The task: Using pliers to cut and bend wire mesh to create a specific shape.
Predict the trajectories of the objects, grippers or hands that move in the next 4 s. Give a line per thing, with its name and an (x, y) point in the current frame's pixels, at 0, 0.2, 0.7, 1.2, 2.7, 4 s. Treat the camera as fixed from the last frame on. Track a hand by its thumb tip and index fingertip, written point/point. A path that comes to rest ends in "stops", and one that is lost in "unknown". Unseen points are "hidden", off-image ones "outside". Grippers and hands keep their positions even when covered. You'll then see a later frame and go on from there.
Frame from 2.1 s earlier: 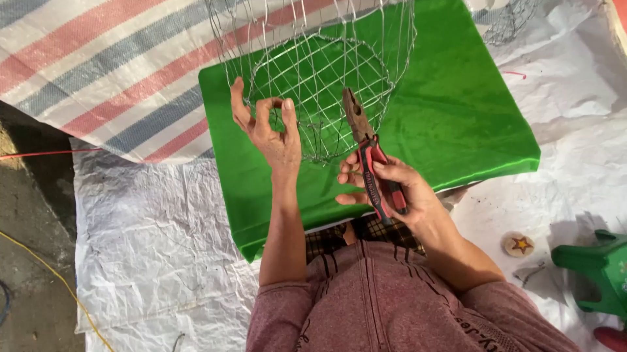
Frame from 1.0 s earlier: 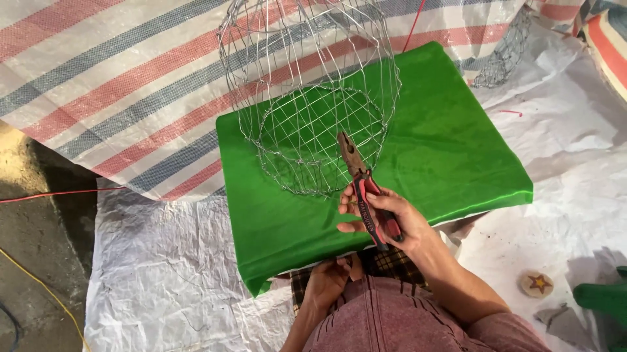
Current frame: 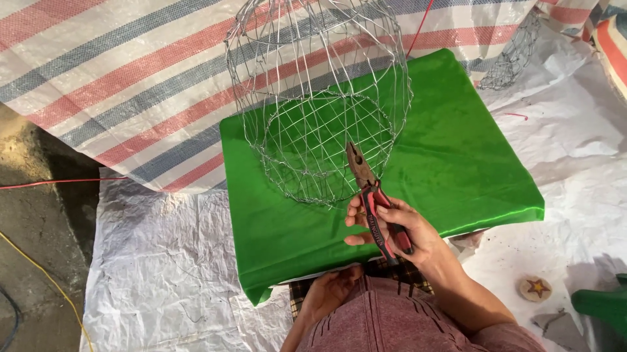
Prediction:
red and black pliers: (373, 196) (375, 198) (363, 200) (354, 190) (356, 162) (354, 184)
wire mesh cage: (319, 98) (319, 98) (319, 98) (320, 90) (321, 85) (318, 85)
left hand: (337, 273)/(347, 265) (330, 275)/(346, 277) (308, 189)/(295, 167) (329, 156)/(310, 149) stops
right hand: (379, 214)/(354, 204) (385, 215)/(353, 200) (369, 212)/(342, 199) (354, 203)/(340, 190) (353, 177)/(342, 165) (354, 203)/(341, 181)

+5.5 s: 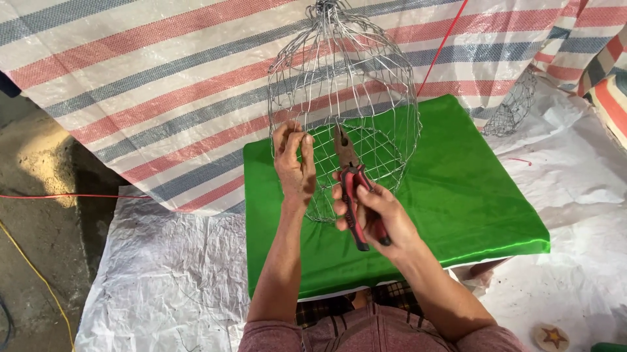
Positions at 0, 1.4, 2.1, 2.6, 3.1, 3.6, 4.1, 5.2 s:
red and black pliers: (353, 178) (357, 179) (352, 178) (359, 191) (373, 181) (378, 183) (371, 186) (375, 176)
wire mesh cage: (343, 115) (344, 113) (322, 114) (322, 129) (301, 130) (307, 127) stops
left hand: (306, 135)/(313, 143) (314, 98)/(301, 111) (272, 94)/(268, 115) (288, 96)/(278, 116) (284, 116)/(280, 128) (319, 125)/(309, 137) (346, 131)/(312, 131) (342, 130)/(314, 132)
right hand: (358, 188)/(337, 178) (359, 189)/(344, 179) (368, 193)/(339, 180) (373, 210)/(342, 196) (384, 198)/(360, 188) (390, 193)/(370, 188) (378, 201)/(364, 193) (373, 187)/(376, 172)

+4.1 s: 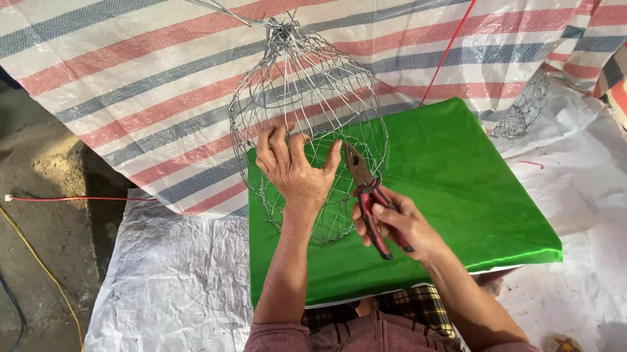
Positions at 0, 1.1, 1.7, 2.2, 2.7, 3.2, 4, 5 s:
red and black pliers: (369, 194) (373, 183) (375, 175) (377, 166) (375, 169) (371, 167) (369, 165) (361, 181)
left hand: (343, 138)/(308, 139) (338, 138)/(311, 140) (340, 140)/(312, 141) (339, 140)/(311, 138) (341, 141)/(310, 138) (338, 141)/(312, 137) (334, 139)/(308, 136) (284, 132)/(280, 135)
right hand: (376, 209)/(362, 201) (371, 195)/(374, 179) (374, 183)/(374, 170) (373, 182)/(372, 173) (367, 188)/(368, 182) (367, 188)/(369, 181) (367, 182)/(366, 183) (356, 200)/(354, 198)

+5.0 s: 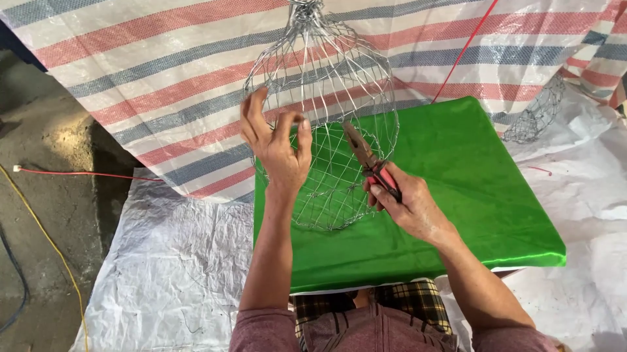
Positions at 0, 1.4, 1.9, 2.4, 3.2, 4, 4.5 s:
red and black pliers: (376, 169) (379, 170) (368, 172) (362, 169) (371, 173) (421, 116) (417, 109)
wire mesh cage: (321, 119) (322, 119) (325, 121) (326, 120) (323, 121) (328, 118) (328, 107)
left hand: (303, 114)/(299, 117) (309, 121)/(307, 128) (332, 132)/(312, 130) (315, 128)/(313, 133) (263, 114)/(269, 112) (236, 92)/(257, 89) (243, 72)/(253, 85)
right hand: (370, 188)/(368, 186) (373, 183)/(367, 186) (362, 191)/(357, 185) (358, 184)/(351, 184) (368, 190)/(357, 176) (410, 130)/(408, 114) (408, 124)/(408, 112)

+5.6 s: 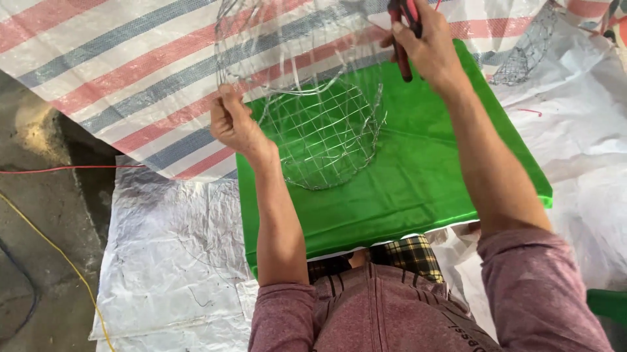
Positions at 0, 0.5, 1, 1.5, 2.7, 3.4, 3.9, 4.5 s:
red and black pliers: (404, 15) (382, 144) (349, 158) (346, 153) (333, 158) (325, 154) (333, 152) (340, 142)
left hand: (226, 92)/(242, 112) (254, 105)/(218, 88) (290, 111)/(238, 92) stops
right hand: (396, 28)/(394, 12) (385, 159)/(368, 147) (360, 168)/(332, 160) (353, 167)/(337, 157) (344, 168)/(320, 160) (326, 169)/(314, 157) (342, 166)/(324, 158) (358, 154)/(333, 147)

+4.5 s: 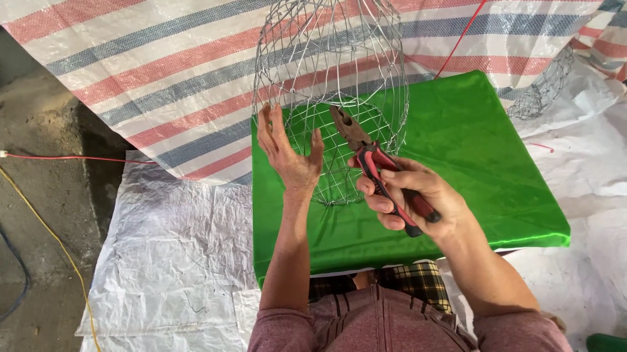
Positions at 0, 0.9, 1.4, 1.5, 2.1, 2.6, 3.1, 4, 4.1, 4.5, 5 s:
red and black pliers: (370, 158) (366, 176) (362, 200) (359, 203) (357, 203) (361, 197) (362, 195) (358, 202) (355, 199) (348, 195) (345, 194)
left hand: (317, 126)/(275, 103) (321, 130)/(279, 105) (302, 140)/(273, 116) (302, 140)/(277, 115) (308, 142)/(275, 114) (308, 143)/(274, 114) (309, 145)/(275, 117) (311, 145)/(280, 117) stops
right hand: (388, 171)/(362, 162) (380, 193)/(359, 175) (373, 218)/(355, 203) (369, 217)/(352, 204) (366, 212)/(350, 201) (369, 209)/(352, 197) (367, 205)/(352, 194) (362, 221)/(354, 208) (362, 219)/(352, 206) (354, 211)/(344, 194) (345, 209)/(337, 188)

